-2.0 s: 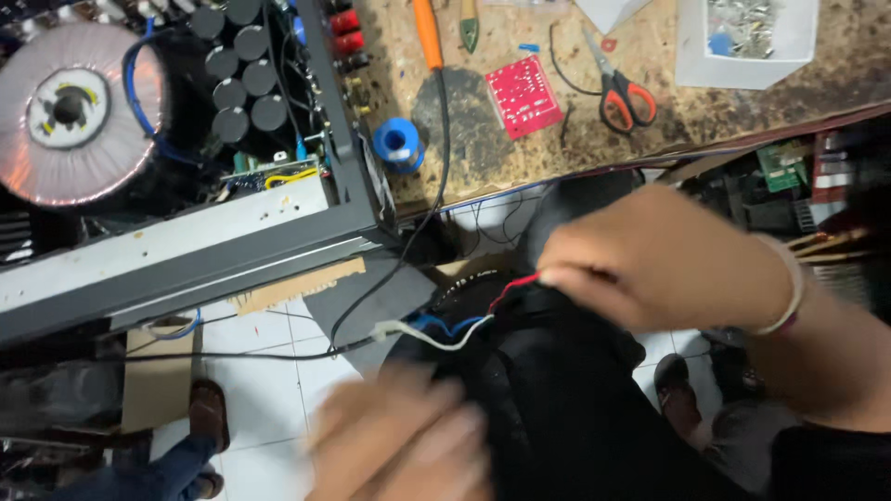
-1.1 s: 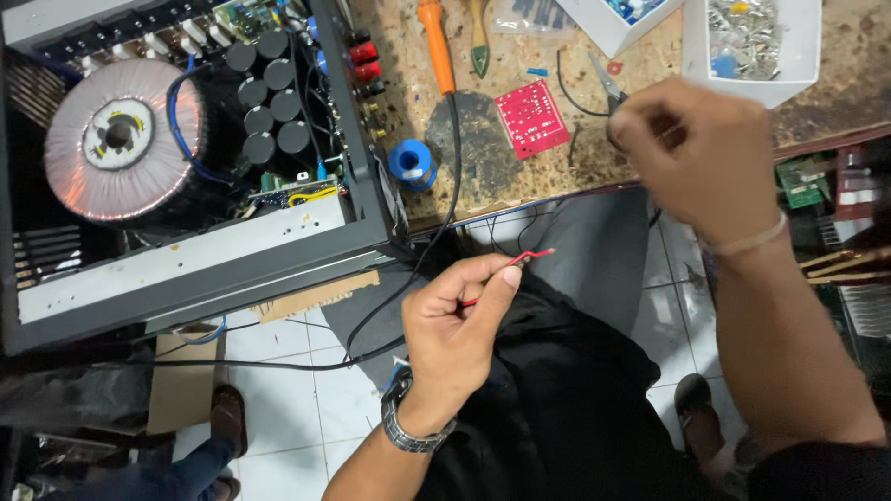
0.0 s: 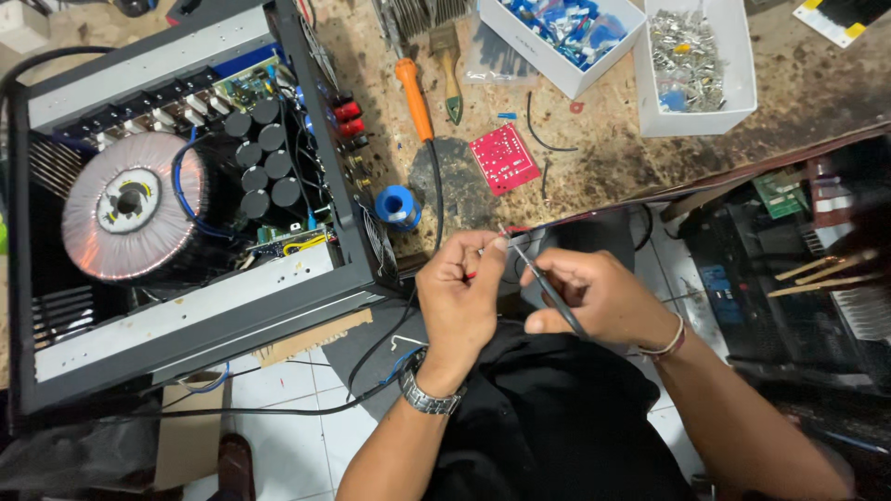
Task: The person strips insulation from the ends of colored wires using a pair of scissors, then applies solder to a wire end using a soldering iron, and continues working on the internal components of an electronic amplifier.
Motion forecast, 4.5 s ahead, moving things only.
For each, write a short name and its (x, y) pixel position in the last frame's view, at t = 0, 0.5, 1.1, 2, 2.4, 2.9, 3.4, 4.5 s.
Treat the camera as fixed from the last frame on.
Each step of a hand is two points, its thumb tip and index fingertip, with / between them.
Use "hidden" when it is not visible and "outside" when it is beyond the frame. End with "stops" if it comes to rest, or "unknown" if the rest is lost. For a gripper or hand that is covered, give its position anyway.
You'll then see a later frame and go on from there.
scissors with orange and black handles: (548, 288) (548, 288) (555, 311) (500, 326) (506, 326) (500, 331) (549, 293) (548, 281)
black cable with colored wire ends: (469, 274) (471, 291) (461, 299) (439, 338) (443, 333) (447, 342) (445, 334) (472, 318)
left hand: (498, 244)/(499, 242) (506, 261)/(507, 259) (466, 299)/(476, 299) (465, 323)/(470, 325) (464, 320)/(469, 339) (465, 330)/(489, 345) (436, 319)/(460, 328) (482, 325)/(488, 304)
right hand: (526, 330)/(537, 294) (523, 329)/(545, 308) (526, 326)/(537, 283) (490, 341)/(511, 319) (520, 328)/(523, 316) (492, 337)/(513, 317) (523, 326)/(527, 298) (513, 302)/(541, 292)

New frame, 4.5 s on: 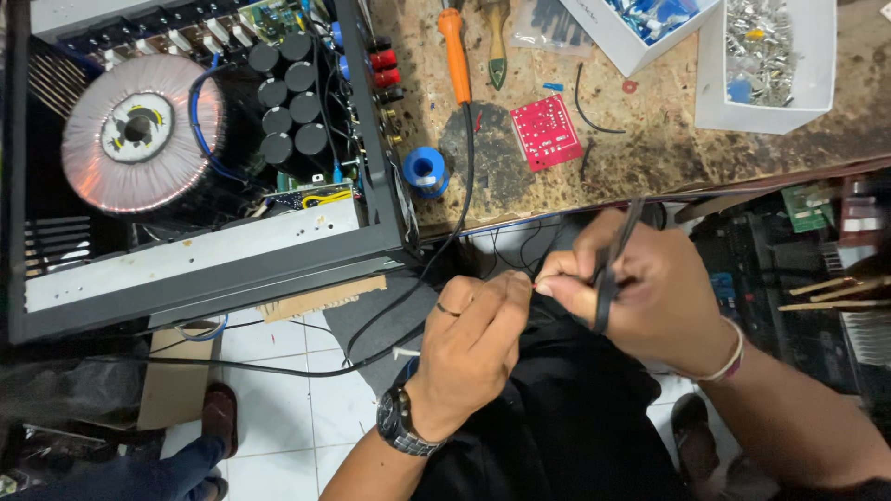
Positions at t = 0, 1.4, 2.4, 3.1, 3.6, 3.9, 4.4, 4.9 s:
scissors with orange and black handles: (613, 264) (567, 303) (545, 298) (545, 305) (618, 266) (622, 343) (590, 350) (612, 356)
black cable with colored wire ends: (508, 295) (462, 287) (470, 302) (482, 299) (474, 298) (484, 303) (495, 311) (462, 300)
left hand: (524, 304)/(529, 282) (502, 279)/(502, 274) (506, 286)/(510, 287) (503, 298)/(517, 313) (500, 295)/(515, 308) (511, 297)/(519, 312) (512, 303)/(514, 306) (486, 295)/(493, 326)
right hand: (552, 283)/(586, 276) (529, 319)/(535, 263) (529, 311)/(540, 298) (527, 307)/(546, 300) (573, 296)/(562, 274) (551, 294)/(582, 291) (590, 254)/(589, 316) (559, 278)/(596, 336)

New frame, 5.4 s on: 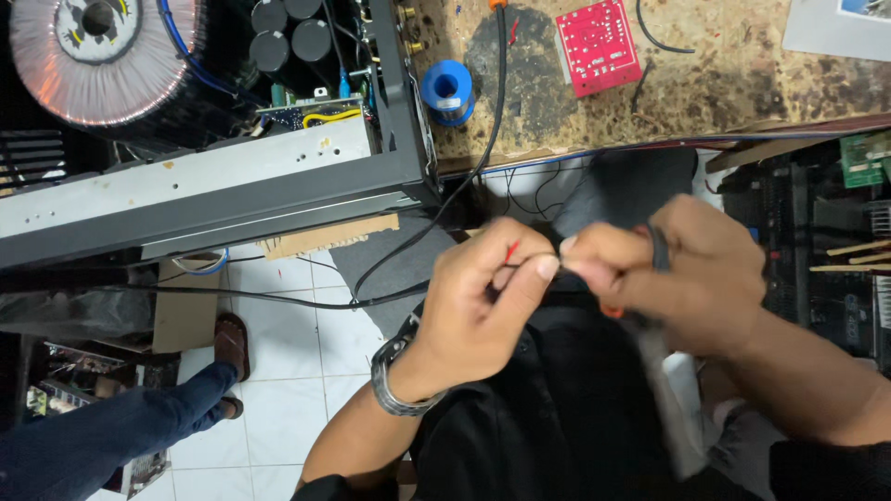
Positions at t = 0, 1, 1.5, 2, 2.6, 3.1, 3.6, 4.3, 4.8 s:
scissors with orange and black handles: (651, 341) (729, 67) (715, 34) (724, 28) stops
black cable with colored wire ends: (508, 260) (460, 246) (481, 247) (471, 262) (456, 58) (461, 70) (480, 98) stops
blue spool of solder wire: (447, 92) (447, 92) (447, 92) (447, 92) (447, 92) (447, 92) (447, 92) (447, 92) (450, 9)
left hand: (548, 259)/(538, 277) (500, 234)/(509, 231) (519, 231)/(535, 225) (305, 238)/(335, 233) (338, 100)/(217, 24) (255, 161)/(163, 108) (256, 210)/(200, 192) (406, 225)/(410, 207) (507, 41)/outside
right hand: (603, 265)/(596, 264) (699, 121)/(782, 84) (723, 56)/(715, 80) (487, 303)/(484, 295) (479, 79)/(486, 73) (470, 100)/(481, 50) outside outside outside

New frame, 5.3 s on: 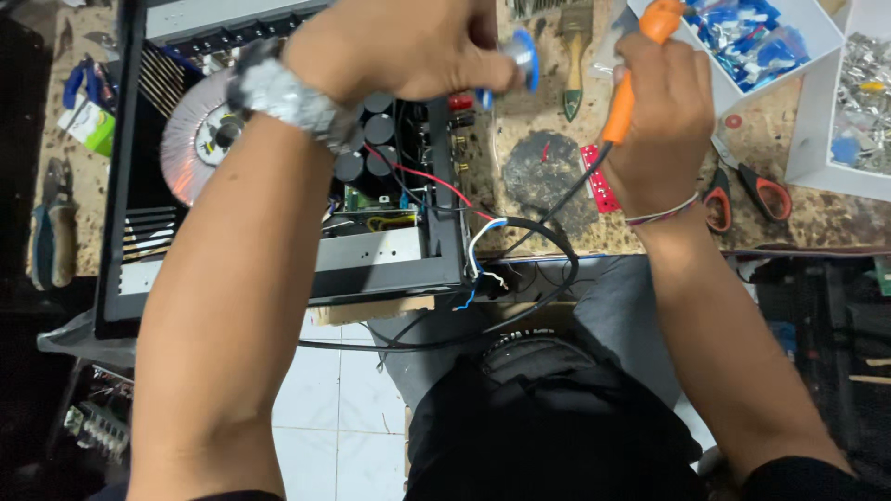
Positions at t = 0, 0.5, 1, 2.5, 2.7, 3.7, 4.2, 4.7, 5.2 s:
black cable with colored wire ends: (515, 223) (515, 223) (515, 223) hidden hidden (306, 441) (57, 282) (413, 237) (455, 231)
orange-handled soldering iron: (654, 31) (640, 5) (615, 7) (688, 144) (712, 205) (663, 237) (757, 268) (705, 213) (593, 184)
blue spool of solder wire: (507, 67) (330, 115) (184, 155) stops
right hand: (629, 69)/(621, 52) (604, 37)/(603, 18) (576, 51)/(581, 27) (627, 191)/(655, 166) (666, 230)/(687, 200) (614, 248)/(635, 241) (747, 200)/(726, 183) (662, 222)/(677, 221) (546, 223)/(569, 202)

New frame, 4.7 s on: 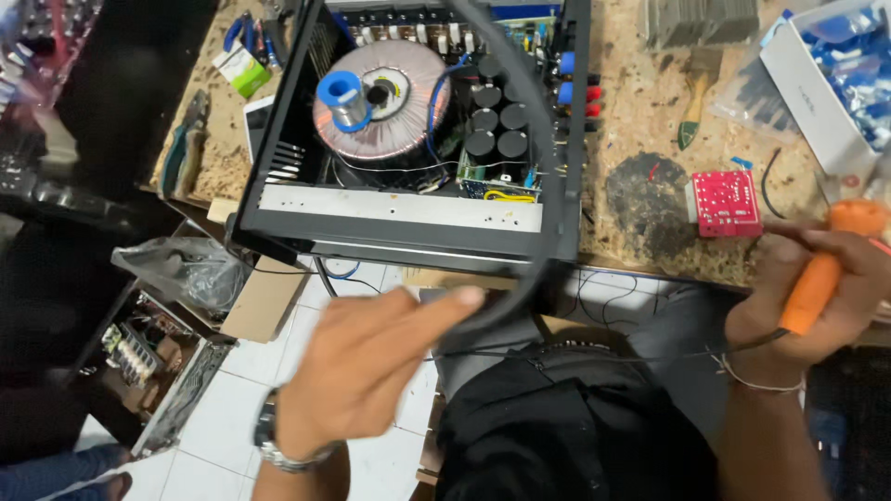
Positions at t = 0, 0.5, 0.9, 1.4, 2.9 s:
black cable with colored wire ends: (543, 209) (567, 218) (503, 223) (531, 313) (541, 275)
orange-handled soldering iron: (844, 239) (746, 187) (657, 122) (645, 168) (807, 374)
left hand: (410, 334)/(457, 294) (401, 348)/(410, 358) (362, 409)/(376, 397) (529, 304)/(540, 303) (517, 265)/(489, 304)
right hand: (796, 240)/(814, 242) (692, 214)/(717, 200) (598, 164)/(628, 137) (597, 202)/(624, 180) (818, 331)/(818, 339)

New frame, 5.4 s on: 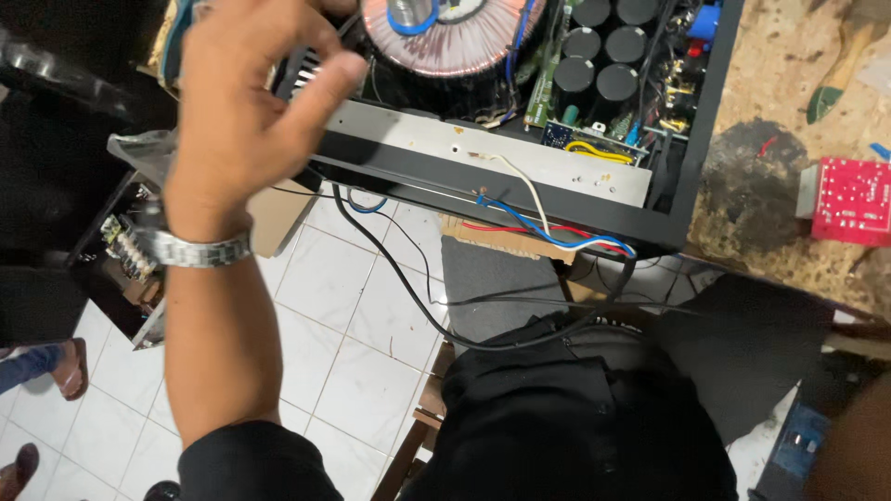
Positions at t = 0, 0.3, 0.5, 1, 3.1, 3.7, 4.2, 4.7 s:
orange-handled soldering iron: hidden hidden outside (686, 115) outside outside (879, 176) (858, 179)
left hand: (356, 55)/(330, 66) (393, 106)/(369, 114) (390, 111)/(368, 120) (372, 139)/(367, 102) (564, 192)/(557, 184) (587, 152)/(581, 150) (596, 178)/(574, 187) (602, 183)/(575, 182)

